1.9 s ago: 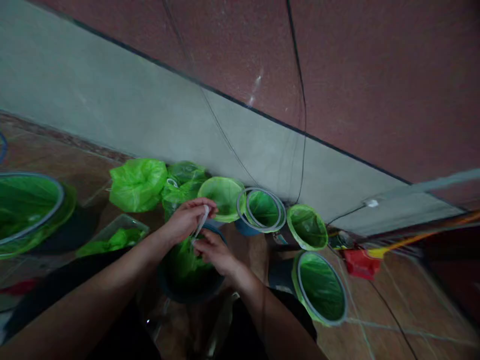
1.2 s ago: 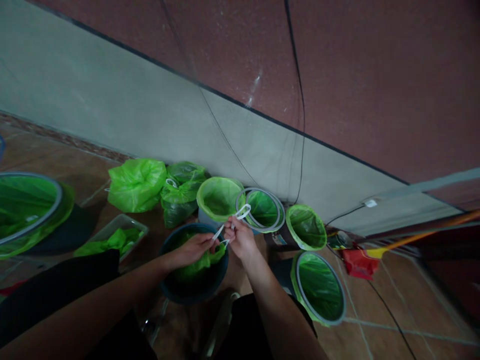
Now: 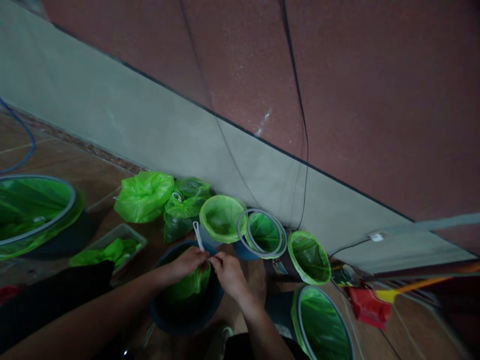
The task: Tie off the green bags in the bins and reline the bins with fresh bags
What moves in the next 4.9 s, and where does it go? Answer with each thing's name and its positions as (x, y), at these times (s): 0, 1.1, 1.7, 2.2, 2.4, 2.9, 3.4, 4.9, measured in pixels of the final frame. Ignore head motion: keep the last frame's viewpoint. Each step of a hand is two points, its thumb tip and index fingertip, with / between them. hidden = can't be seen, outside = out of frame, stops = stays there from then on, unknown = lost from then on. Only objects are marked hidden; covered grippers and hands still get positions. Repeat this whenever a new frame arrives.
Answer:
right hand: (211, 259)/(211, 267) (212, 262)/(209, 263) (223, 245)/(222, 255) (221, 258)/(224, 265) (219, 254)/(223, 267) (213, 252)/(218, 268) (219, 248)/(215, 259) (210, 262)/(204, 255)

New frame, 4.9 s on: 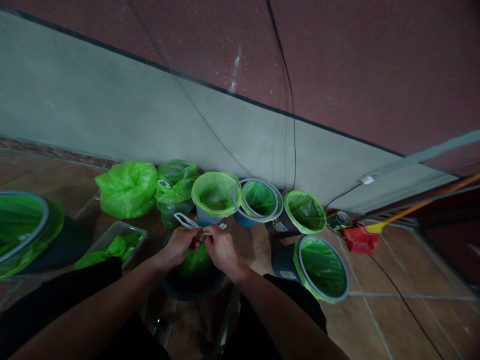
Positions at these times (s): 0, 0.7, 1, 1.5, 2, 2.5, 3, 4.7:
filled green bag with white drawstring: (195, 262) (194, 259) (196, 260) (195, 265) (196, 261) (195, 260) (194, 255) (144, 176)
right hand: (207, 238)/(200, 233) (200, 241)/(206, 243) (202, 240)/(209, 240) (204, 245)/(206, 242) (222, 248)/(216, 235) unknown

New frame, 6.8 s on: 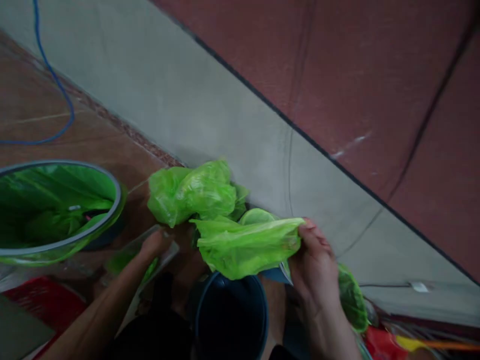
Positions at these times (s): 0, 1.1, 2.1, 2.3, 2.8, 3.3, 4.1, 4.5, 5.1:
fresh green bin liner: (247, 246) outside hidden outside outside outside outside outside outside
left hand: (179, 232)/(175, 235) outside outside outside outside outside outside/(278, 309) outside unknown
right hand: (300, 224)/(299, 228) outside unknown

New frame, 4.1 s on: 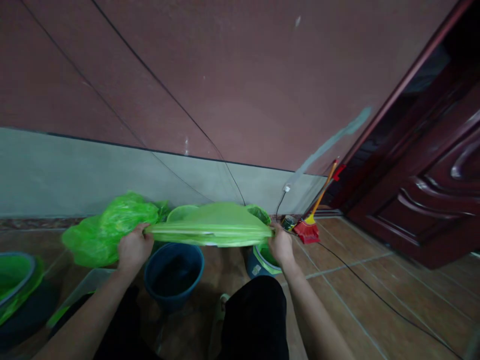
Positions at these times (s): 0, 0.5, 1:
fresh green bin liner: (211, 226) (222, 222) (201, 245)
left hand: (148, 234)/(148, 229) (160, 244)/(169, 237) unknown
right hand: (275, 237)/(269, 224) (264, 268)/(254, 263) (232, 292)/(225, 265)

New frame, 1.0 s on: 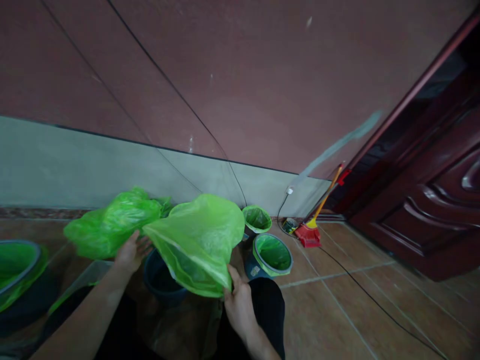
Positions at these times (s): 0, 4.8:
fresh green bin liner: (201, 243) (178, 264)
right hand: (230, 291)/(224, 264) (169, 269)/(172, 260)

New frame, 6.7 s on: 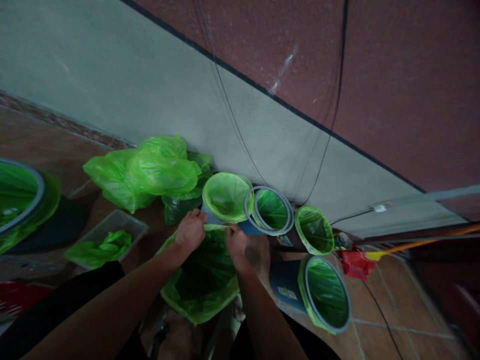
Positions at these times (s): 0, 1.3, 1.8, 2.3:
fresh green bin liner: (201, 274) (199, 274) (200, 269) (214, 271)
dark blue round bin: (200, 277) (197, 278) (199, 272) (212, 273)
left hand: (199, 223)/(203, 222) (194, 229)/(194, 232) unknown
right hand: (230, 229)/(226, 229) (211, 229)/(205, 225) (220, 238)/(225, 229) (252, 245)/(258, 239)

